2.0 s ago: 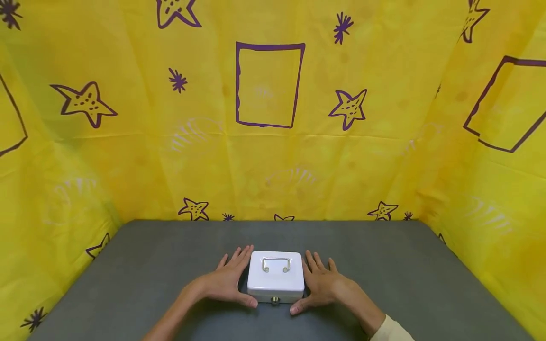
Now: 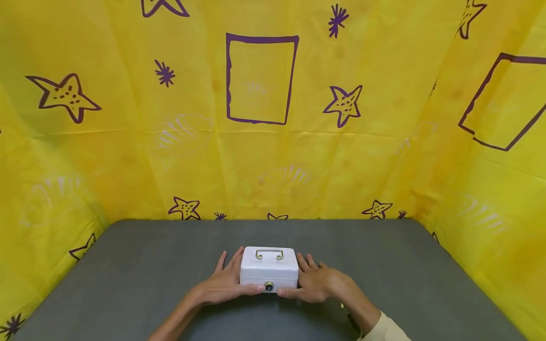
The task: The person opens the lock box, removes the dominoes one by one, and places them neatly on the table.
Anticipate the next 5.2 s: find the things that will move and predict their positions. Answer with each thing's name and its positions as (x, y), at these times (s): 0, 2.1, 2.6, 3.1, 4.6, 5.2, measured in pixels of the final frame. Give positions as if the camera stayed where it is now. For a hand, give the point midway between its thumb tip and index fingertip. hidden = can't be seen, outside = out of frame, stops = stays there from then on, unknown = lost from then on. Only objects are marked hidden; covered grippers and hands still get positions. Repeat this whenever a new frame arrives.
small keys on a ring: (342, 305) (342, 305) hidden hidden (283, 302) (276, 300)

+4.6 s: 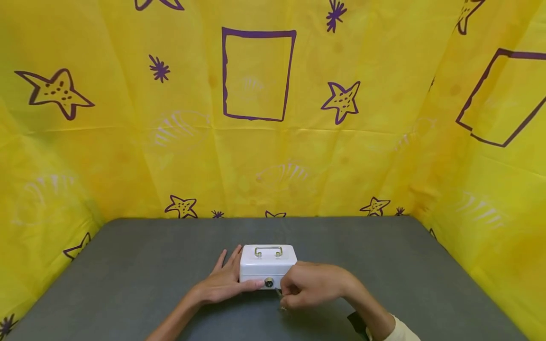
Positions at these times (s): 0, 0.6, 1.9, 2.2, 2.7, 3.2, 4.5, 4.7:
small keys on a ring: (282, 300) (274, 298) (270, 290) stops
right hand: (287, 309) (276, 310) (270, 302) (266, 298) (265, 293) (270, 301) (269, 295) (271, 287)

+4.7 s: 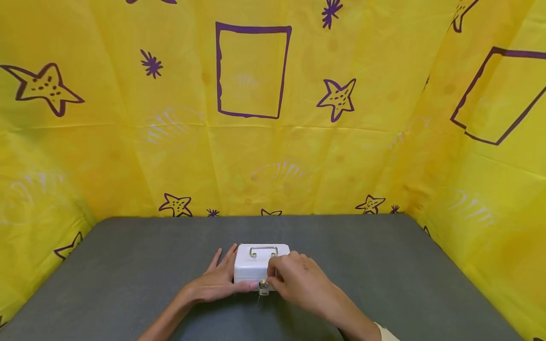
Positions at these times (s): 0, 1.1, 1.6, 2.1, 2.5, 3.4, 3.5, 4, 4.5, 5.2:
small keys on a ring: (264, 292) (258, 318) stops
left hand: (245, 266) (244, 278) stops
right hand: (266, 285) (273, 284) (272, 283) (276, 278) (278, 250) (285, 234) (286, 236) (290, 239) (295, 267) (277, 269)

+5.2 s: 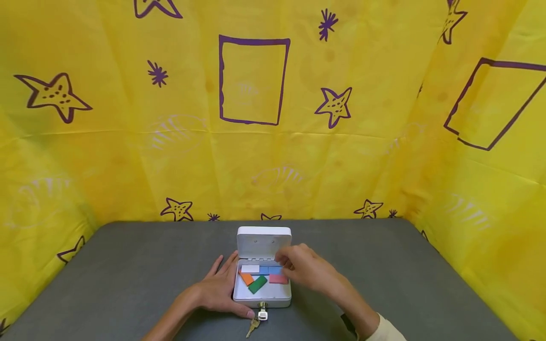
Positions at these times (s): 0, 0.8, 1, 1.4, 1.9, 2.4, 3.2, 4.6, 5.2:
pink domino: (278, 279) hidden hidden hidden (267, 286) (267, 288) (279, 260) (320, 270) (319, 269)
right hand: (277, 270) (268, 286) (268, 287) (267, 286) (269, 289) (264, 290) (274, 266) (319, 267) (317, 274)

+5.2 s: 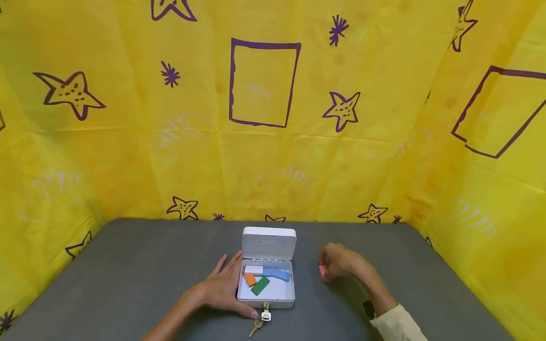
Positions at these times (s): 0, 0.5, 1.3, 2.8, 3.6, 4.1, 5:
light blue domino: (282, 275) (282, 275) (282, 275) (282, 275) (274, 278) (273, 282) (274, 277)
right hand: (321, 277) (321, 278) (317, 269) (274, 276) (270, 284) (268, 287) (264, 284)

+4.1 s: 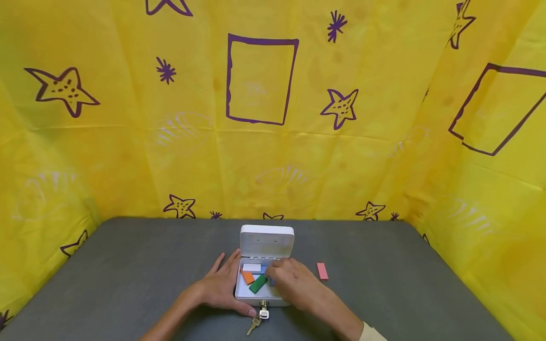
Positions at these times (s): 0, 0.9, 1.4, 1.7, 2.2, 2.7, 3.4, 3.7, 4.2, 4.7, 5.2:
light blue domino: (271, 280) (272, 275) (273, 272) (277, 269) (300, 261) (331, 264) (331, 271) stops
right hand: (266, 285) (262, 282) (264, 279) (270, 275) (298, 264) (327, 261) (329, 267) (328, 268) (328, 270) (326, 267) (309, 263)

